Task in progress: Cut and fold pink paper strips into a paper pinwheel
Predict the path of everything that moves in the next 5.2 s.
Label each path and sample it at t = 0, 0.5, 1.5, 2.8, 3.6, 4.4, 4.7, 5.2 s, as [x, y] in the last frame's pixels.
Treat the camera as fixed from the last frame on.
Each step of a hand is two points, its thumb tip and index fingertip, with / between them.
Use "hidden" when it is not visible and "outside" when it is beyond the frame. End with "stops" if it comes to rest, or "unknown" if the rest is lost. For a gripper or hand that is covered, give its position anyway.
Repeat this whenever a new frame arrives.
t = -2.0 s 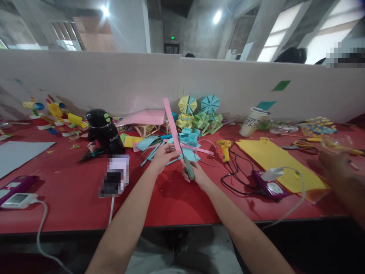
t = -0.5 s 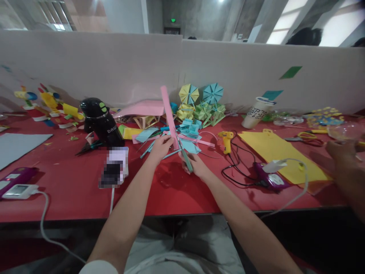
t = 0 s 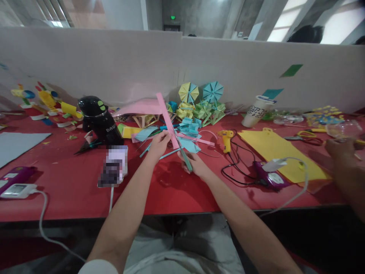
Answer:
left hand: [173, 135]/[173, 138] [173, 134]/[172, 141] [173, 134]/[172, 141] [179, 140]/[175, 146] [179, 142]/[175, 147] [172, 131]/[168, 136] stops

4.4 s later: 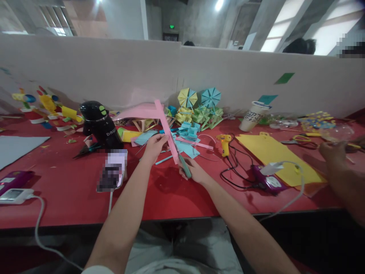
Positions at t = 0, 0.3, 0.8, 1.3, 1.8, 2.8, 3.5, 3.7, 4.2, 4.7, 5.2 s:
long pink paper strip: [167, 130] [167, 129] [168, 130] [167, 131] [167, 133] [167, 134] [169, 135] [169, 134] [170, 135] stops
left hand: [171, 136]/[168, 140] [172, 135]/[168, 140] [171, 135]/[168, 139] [171, 136]/[167, 139] [171, 137]/[167, 141] [171, 139]/[167, 142] [174, 140]/[168, 143] [175, 140]/[170, 144] [176, 141]/[170, 145] [177, 143]/[171, 146] [177, 143]/[171, 147]

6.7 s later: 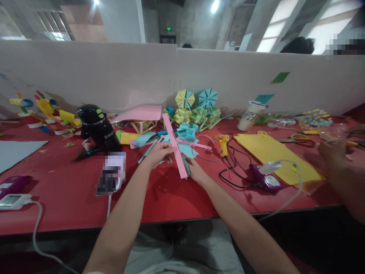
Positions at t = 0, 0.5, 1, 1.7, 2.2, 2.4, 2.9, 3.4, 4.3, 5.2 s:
long pink paper strip: [174, 143] [171, 145] [170, 147] [172, 150] [172, 150] [173, 151] [174, 151] [175, 155] [173, 151] [177, 156]
left hand: [178, 149]/[173, 153] [170, 136]/[167, 143] [170, 138]/[165, 144] [173, 140]/[168, 145] [173, 140]/[168, 145] [174, 141]/[169, 147] [174, 141]/[169, 147] [176, 144]/[170, 148] [172, 140]/[167, 146] [176, 146]/[172, 152]

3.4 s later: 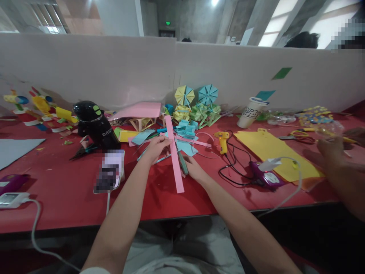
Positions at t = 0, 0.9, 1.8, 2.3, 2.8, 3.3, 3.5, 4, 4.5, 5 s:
long pink paper strip: [174, 152] [172, 149] [176, 154] [176, 154] [172, 156] [174, 156] [174, 156] [175, 158] [176, 159] [176, 161]
left hand: [175, 141]/[170, 146] [171, 138]/[166, 144] [175, 144]/[171, 149] [175, 144]/[169, 149] [166, 135]/[166, 142] [168, 137]/[166, 142] [168, 137]/[167, 143] stops

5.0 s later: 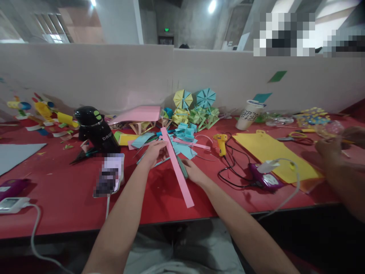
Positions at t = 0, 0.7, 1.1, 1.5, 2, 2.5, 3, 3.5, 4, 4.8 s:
long pink paper strip: [176, 164] [177, 164] [177, 165] [178, 166] [178, 166] [178, 169] [182, 172] [182, 172] [181, 172] [173, 162]
green-handled scissors: [181, 163] [182, 163] [182, 163] [182, 163] [183, 163] [182, 162] [185, 163] [184, 163] [183, 162] [192, 149]
left hand: [169, 142]/[167, 149] [170, 143]/[168, 149] [171, 143]/[169, 150] [171, 144]/[169, 151] [171, 144]/[170, 151] [171, 144]/[169, 152] [175, 148]/[172, 155] [176, 148]/[172, 155] [176, 147]/[173, 155] [170, 142]/[167, 148]
right hand: [173, 161]/[173, 167] [173, 160]/[175, 169] [173, 160]/[175, 167] [173, 160]/[176, 168] [173, 160]/[175, 166] [175, 157]/[177, 168] [175, 160]/[174, 163] [175, 158]/[176, 166] [173, 159]/[174, 166] [191, 152]/[196, 152]

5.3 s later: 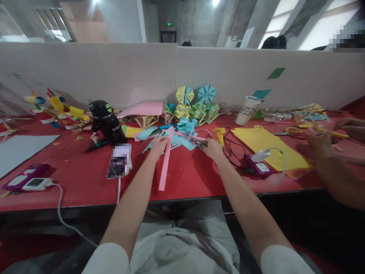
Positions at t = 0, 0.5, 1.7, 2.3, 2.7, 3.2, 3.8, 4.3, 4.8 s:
long pink paper strip: [167, 158] [168, 158] [176, 162] [181, 161] [173, 161] [178, 159] [176, 162] [178, 163] [181, 162]
green-handled scissors: [201, 142] [202, 149] [205, 149] stops
left hand: [170, 139]/[170, 141] [171, 139]/[171, 141] [179, 148]/[178, 146] [179, 147]/[179, 145] [178, 146]/[179, 141] [182, 147]/[179, 145] [181, 147]/[181, 149] [179, 141]/[178, 143] [177, 138]/[176, 137]
right hand: [203, 145]/[204, 142] [202, 142]/[199, 143] [176, 149]/[180, 144] [178, 147]/[181, 144] [177, 146]/[181, 148] [178, 145]/[182, 145] [181, 143]/[181, 144] [180, 147]/[176, 145] [177, 148]/[176, 140]

